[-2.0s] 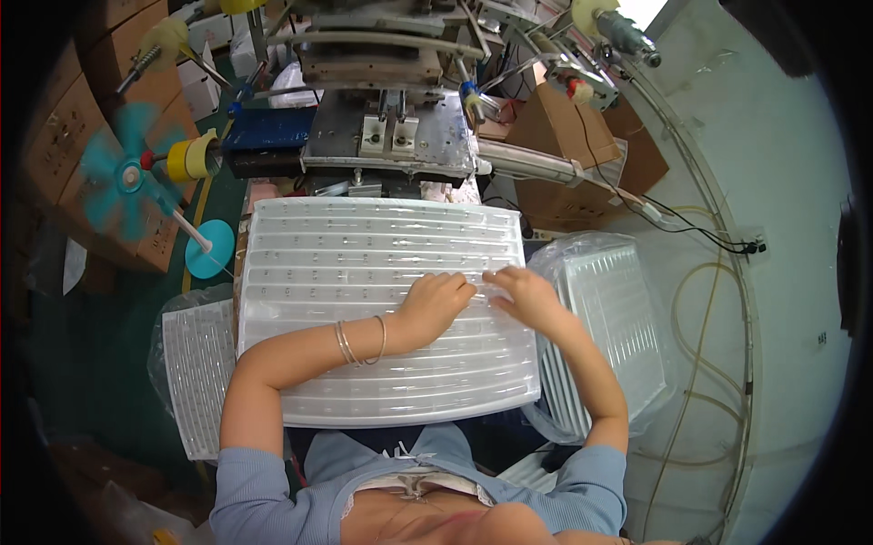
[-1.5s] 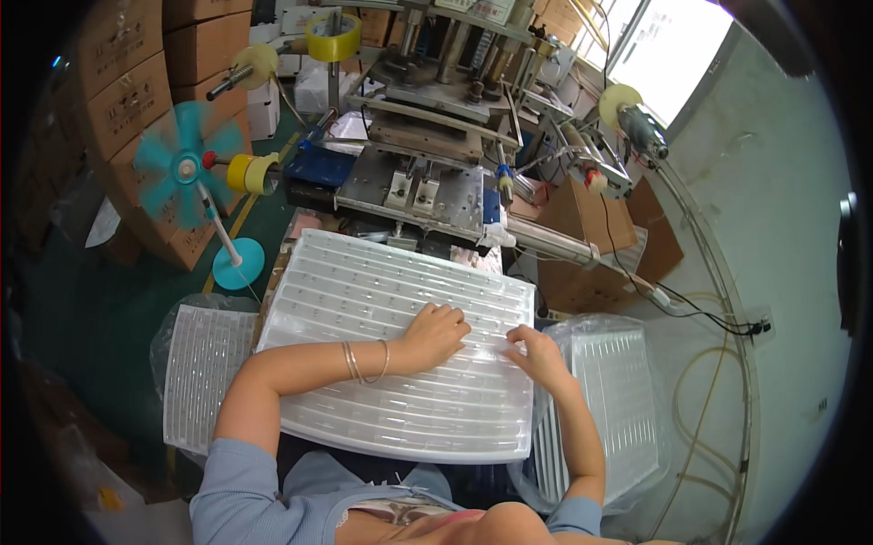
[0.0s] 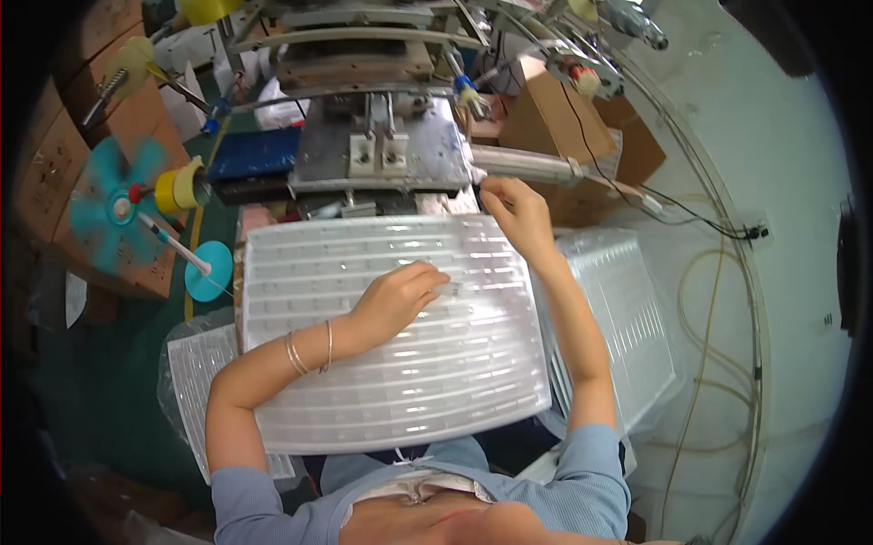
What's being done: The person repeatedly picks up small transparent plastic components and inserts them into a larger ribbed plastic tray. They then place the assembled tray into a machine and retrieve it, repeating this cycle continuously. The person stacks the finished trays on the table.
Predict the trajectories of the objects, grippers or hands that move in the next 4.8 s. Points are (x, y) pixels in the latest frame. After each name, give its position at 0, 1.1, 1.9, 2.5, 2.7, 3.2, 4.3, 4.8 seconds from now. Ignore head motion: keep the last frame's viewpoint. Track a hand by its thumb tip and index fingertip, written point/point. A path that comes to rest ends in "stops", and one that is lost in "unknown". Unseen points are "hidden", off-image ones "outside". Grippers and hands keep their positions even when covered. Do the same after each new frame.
small clear plastic tube: (389, 114) (389, 114) (378, 166) (517, 293) hidden hidden hidden hidden
small clear plastic tube: hidden (508, 209) (390, 95) (392, 121) (392, 121) (392, 121) (390, 102) (266, 251)
small clear plastic tube: hidden hidden hidden hidden hidden (296, 386) (452, 158) (372, 97)
left hand: (435, 298)/(446, 281) (360, 203)/(355, 175) (362, 172)/(368, 158) (512, 304)/(513, 291) (505, 301)/(505, 290) (277, 259)/(273, 241) (406, 129)/(396, 111) (271, 263)/(270, 238)
right hand: (478, 198)/(478, 183) (507, 221)/(507, 207) (389, 117)/(393, 106) (574, 254)/(572, 246) (564, 271)/(561, 263) (333, 341)/(310, 327) (456, 169)/(461, 157) (388, 115)/(392, 104)

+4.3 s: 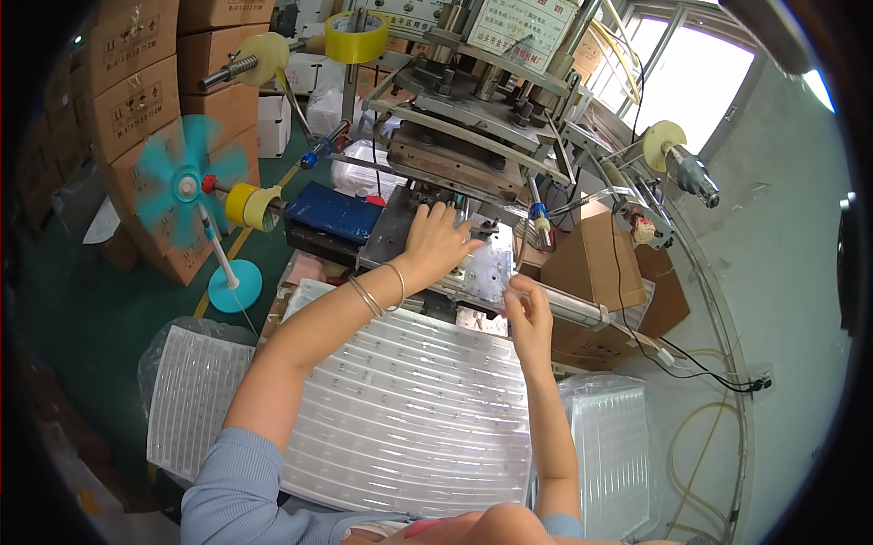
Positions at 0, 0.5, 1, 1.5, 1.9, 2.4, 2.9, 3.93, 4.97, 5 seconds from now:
small clear plastic tube: (464, 215) (316, 303) (288, 368) hidden hidden hidden hidden hidden hidden hidden
small clear plastic tube: (507, 287) (454, 210) (415, 242) (415, 242) (415, 242) (447, 218) (310, 340) hidden hidden hidden
small clear plastic tube: hidden hidden (285, 380) (341, 364) (470, 311) (482, 252) (446, 228) (446, 228) (350, 290) (332, 296)
small clear plastic tube: hidden hidden hidden hidden hidden hidden hidden (424, 352) (454, 216) (450, 217)
left hand: (470, 244)/(466, 225) (317, 315)/(324, 293) (278, 381)/(283, 369) (271, 387)/(279, 367) (338, 308)/(343, 282) (441, 237)/(442, 223) (296, 359)/(307, 336) (300, 352)/(307, 335) (343, 316)/(352, 300) (337, 322)/(347, 302)
right hand: (502, 294)/(509, 284) (458, 227)/(465, 217) (332, 387)/(311, 371) (368, 356)/(371, 345) (477, 315)/(478, 298) (476, 263)/(485, 247) (457, 247)/(472, 230) (409, 354)/(415, 339) (459, 227)/(463, 224) (461, 229)/(467, 222)

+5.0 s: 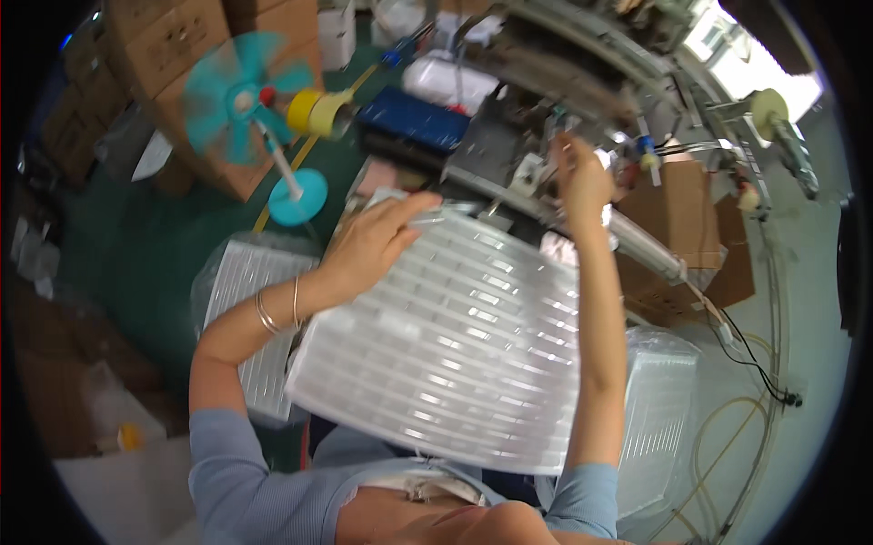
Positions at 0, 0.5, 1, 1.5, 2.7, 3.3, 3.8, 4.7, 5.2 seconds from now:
small clear plastic tube: (428, 218) (394, 332) hidden hidden hidden hidden hidden hidden hidden
small clear plastic tube: (566, 132) (554, 162) (554, 162) (554, 162) (453, 349) hidden hidden hidden hidden
small clear plastic tube: hidden (419, 337) (491, 316) (605, 254) (568, 166) (568, 166) (568, 166) (477, 315) (453, 349)
small clear plastic tube: hidden hidden hidden hidden hidden (473, 316) (585, 263) (561, 146) (561, 146)
left hand: (414, 241)/(428, 218) (387, 333)/(397, 321) (383, 313)/(393, 297) (438, 216)/(447, 197) (431, 343)/(440, 330) (412, 315)/(423, 297) (486, 180)/(489, 151) (448, 323)/(461, 304) (428, 340)/(438, 332)
right hand: (557, 146)/(563, 140) (444, 336)/(426, 320) (484, 306)/(487, 286) (580, 258)/(584, 239) (489, 323)/(482, 307) (481, 326)/(480, 314) (575, 271)/(579, 259) (570, 182)/(582, 163) (480, 360)/(470, 349)

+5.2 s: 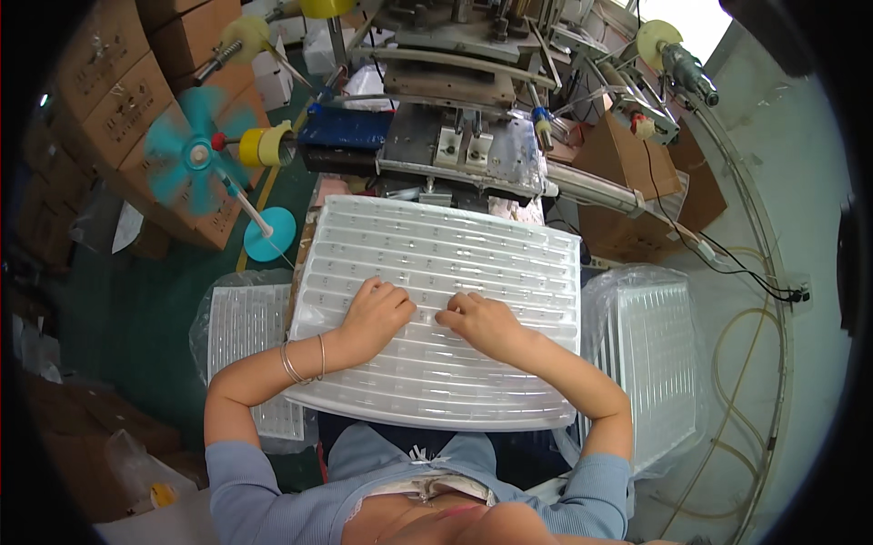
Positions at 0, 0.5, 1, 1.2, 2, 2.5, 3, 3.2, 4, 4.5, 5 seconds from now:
small clear plastic tube: (477, 123) (477, 123) (477, 123) (457, 105) (441, 314) hidden hidden hidden hidden hidden hidden
small clear plastic tube: (443, 317) (499, 244) (510, 171) (485, 122) (469, 121) (469, 121) (469, 121) (469, 121) (480, 318) (467, 313) hidden
small clear plastic tube: hidden hidden hidden hidden hidden (501, 276) (531, 201) (520, 173) (475, 118) stops
small clear plastic tube: hidden hidden hidden hidden hidden hidden hidden hidden hidden (496, 320) (536, 233)
left hand: (402, 321)/(409, 311) (376, 273)/(379, 252) (457, 128)/(449, 110) (457, 125)/(460, 109) (425, 324)/(439, 317) (405, 256)/(415, 241) (416, 161)/(414, 144) (459, 124)/(451, 109) (458, 336)/(477, 323) (448, 325)/(460, 314) (416, 213)/(422, 191)
right hand: (456, 329)/(443, 320) (491, 250)/(496, 241) (512, 187)/(517, 169) (488, 142)/(493, 128) (481, 318)/(470, 305) (496, 280)/(502, 264) (527, 210)/(531, 192) (519, 182)/(525, 167) (501, 198)/(504, 185) (502, 329)/(495, 321) (536, 237)/(544, 227)

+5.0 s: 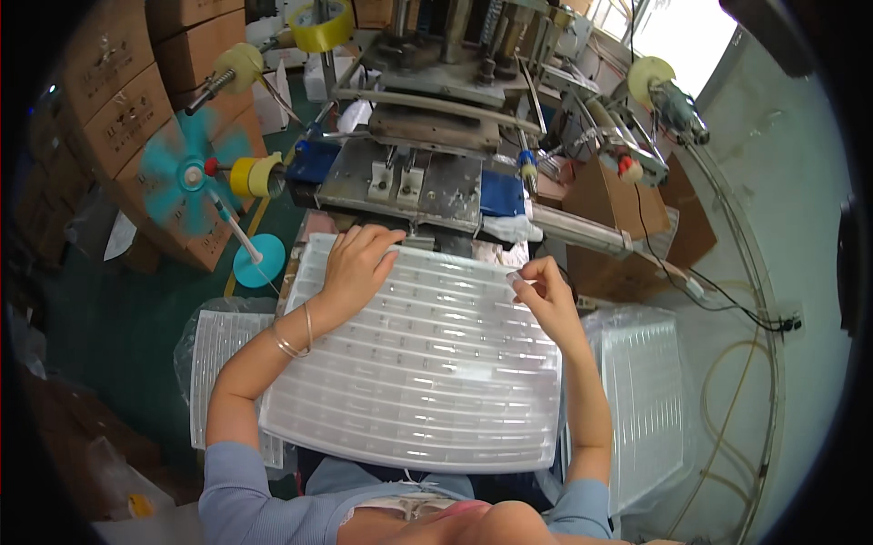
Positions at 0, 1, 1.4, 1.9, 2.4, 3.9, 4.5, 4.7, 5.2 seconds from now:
small clear plastic tube: (411, 159) (465, 320) (488, 365) hidden hidden hidden hidden hidden hidden
small clear plastic tube: (516, 281) (454, 159) (454, 159) (454, 159) (454, 159) (490, 362) hidden hidden hidden
small clear plastic tube: hidden hidden hidden (493, 369) (542, 284) (415, 147) (415, 147) (415, 147) (392, 174)
small clear plastic tube: hidden hidden hidden hidden hidden (517, 370) (540, 275) (510, 240) (459, 141)
left hand: (397, 256)/(404, 234) (455, 332)/(459, 312) (473, 377)/(479, 370) (455, 374)/(459, 363) (424, 234)/(424, 208) (477, 370)/(489, 354) (399, 253)/(403, 232) (424, 190)/(418, 167) (393, 199)/(395, 171)
right hand: (517, 282)/(525, 272) (478, 190)/(486, 175) (503, 360)/(491, 350) (508, 374)/(494, 367) (537, 288)/(545, 284) (523, 378)/(516, 369) (537, 285)/(542, 271) (510, 254)/(512, 235) (452, 159)/(454, 153)

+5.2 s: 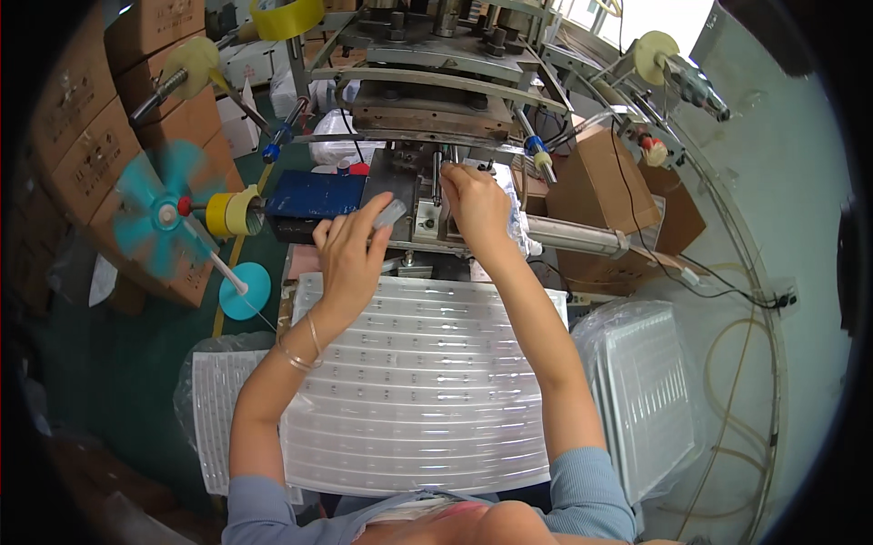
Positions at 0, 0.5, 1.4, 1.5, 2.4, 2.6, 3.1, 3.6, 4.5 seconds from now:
small clear plastic tube: (390, 214) (490, 355) hidden hidden hidden hidden hidden hidden hidden
small clear plastic tube: (452, 161) (402, 182) (402, 182) (402, 182) (439, 280) (499, 338) (542, 364) hidden hidden
small clear plastic tube: hidden hidden (583, 312) (581, 299) (457, 171) (458, 184) (458, 184) (458, 184) (342, 279)
small clear plastic tube: hidden hidden hidden hidden hidden hidden hidden (309, 391) (452, 160)
left hand: (387, 231)/(387, 201) (467, 356)/(485, 337) (506, 395)/(520, 372) (485, 363)/(497, 332) (428, 296)/(436, 265) (489, 352)/(502, 332) (534, 388)/(538, 380) (295, 292)/(295, 271) (343, 289)/(344, 262)
right hand: (443, 179)/(444, 172) (540, 303)/(538, 291) (583, 318)/(587, 309) (580, 307)/(581, 292) (447, 182)/(459, 167) (525, 237)/(536, 221) (563, 313)/(562, 306) (322, 396)/(306, 394) (442, 174)/(448, 169)

